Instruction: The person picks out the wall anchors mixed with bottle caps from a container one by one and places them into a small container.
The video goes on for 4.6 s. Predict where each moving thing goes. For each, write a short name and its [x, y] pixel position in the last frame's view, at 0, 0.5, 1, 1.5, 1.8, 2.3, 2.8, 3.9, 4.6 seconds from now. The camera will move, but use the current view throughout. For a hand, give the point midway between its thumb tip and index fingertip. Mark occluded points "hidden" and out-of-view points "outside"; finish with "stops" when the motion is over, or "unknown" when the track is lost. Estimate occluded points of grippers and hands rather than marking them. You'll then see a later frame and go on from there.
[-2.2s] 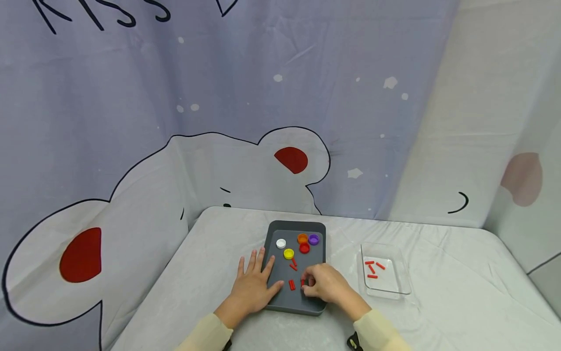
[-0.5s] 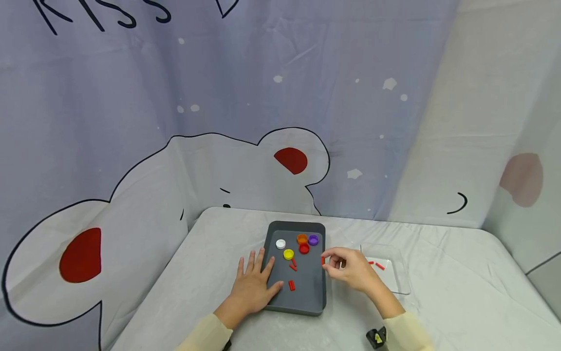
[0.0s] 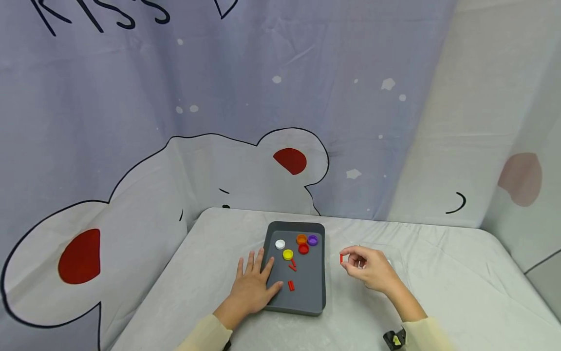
red wall anchor: [341, 258] [363, 256] [382, 259] [383, 266] [378, 273] stops
right hand: [338, 259] [360, 259] [379, 260] [383, 257] [375, 256] [343, 260] [316, 266] [290, 279] [289, 284]

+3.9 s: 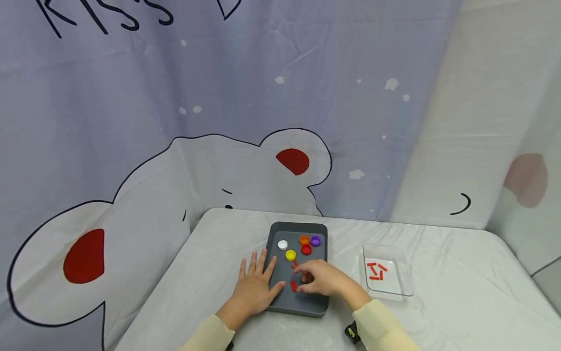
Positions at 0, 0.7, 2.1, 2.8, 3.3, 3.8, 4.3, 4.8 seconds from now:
red wall anchor: [295, 286] [295, 286] [296, 285] [299, 280] [317, 264] [337, 266] [362, 265] [385, 262]
right hand: [293, 280] [291, 285] [292, 284] [297, 280] [314, 266] [333, 267] [359, 266] [381, 263]

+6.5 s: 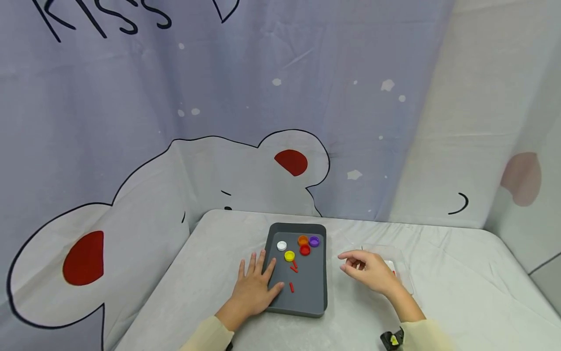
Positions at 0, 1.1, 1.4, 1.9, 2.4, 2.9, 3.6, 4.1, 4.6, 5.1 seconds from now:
red wall anchor: [292, 288] [292, 288] [292, 288] [292, 288] [292, 288] [292, 287] [294, 281] [306, 273] [326, 265] [356, 263]
right hand: [336, 262] [295, 276] [289, 281] [287, 286] [288, 286] [289, 288] [293, 281] [303, 273] [323, 265] [353, 264]

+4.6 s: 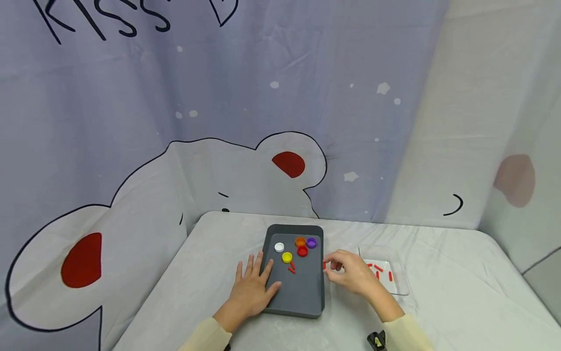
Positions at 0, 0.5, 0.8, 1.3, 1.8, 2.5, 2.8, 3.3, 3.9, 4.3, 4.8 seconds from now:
red wall anchor: [323, 265] [354, 263] [368, 262] [381, 263] [384, 278] stops
right hand: [321, 266] [350, 265] [363, 263] [377, 264] [384, 263] [358, 258] [340, 259] [313, 262] [295, 269] [289, 270] [287, 270]

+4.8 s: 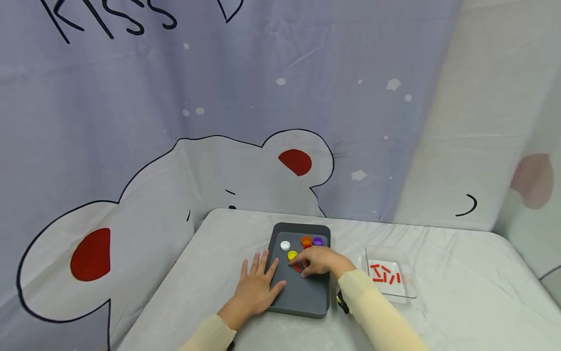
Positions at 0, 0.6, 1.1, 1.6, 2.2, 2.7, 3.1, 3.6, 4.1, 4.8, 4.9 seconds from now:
red wall anchor: [297, 269] [298, 270] [297, 266] [305, 256] [334, 252] [360, 252] [373, 254] [387, 256] [393, 254] [396, 280] [396, 280]
right hand: [292, 269] [293, 269] [294, 266] [303, 257] [328, 252] [355, 252] [368, 254] [381, 257] [388, 254] [378, 248] [371, 248]

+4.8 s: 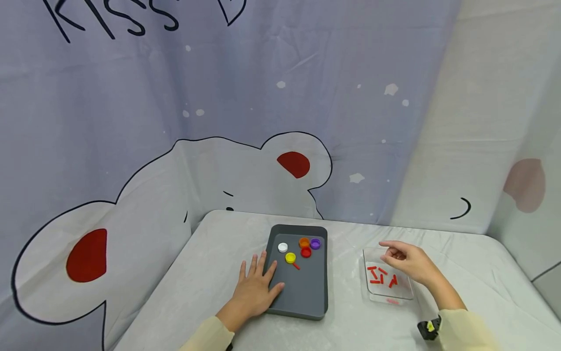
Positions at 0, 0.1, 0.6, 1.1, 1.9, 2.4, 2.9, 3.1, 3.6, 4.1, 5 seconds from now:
red wall anchor: [296, 266] [296, 266] [296, 266] [296, 266] [296, 266] [296, 266] [297, 268] [297, 268] [298, 269] [299, 266] [321, 256]
right hand: [375, 250] [368, 250] [333, 252] [313, 256] [294, 263] [293, 266] [293, 267] [293, 267] [293, 268] [293, 268] [317, 258]

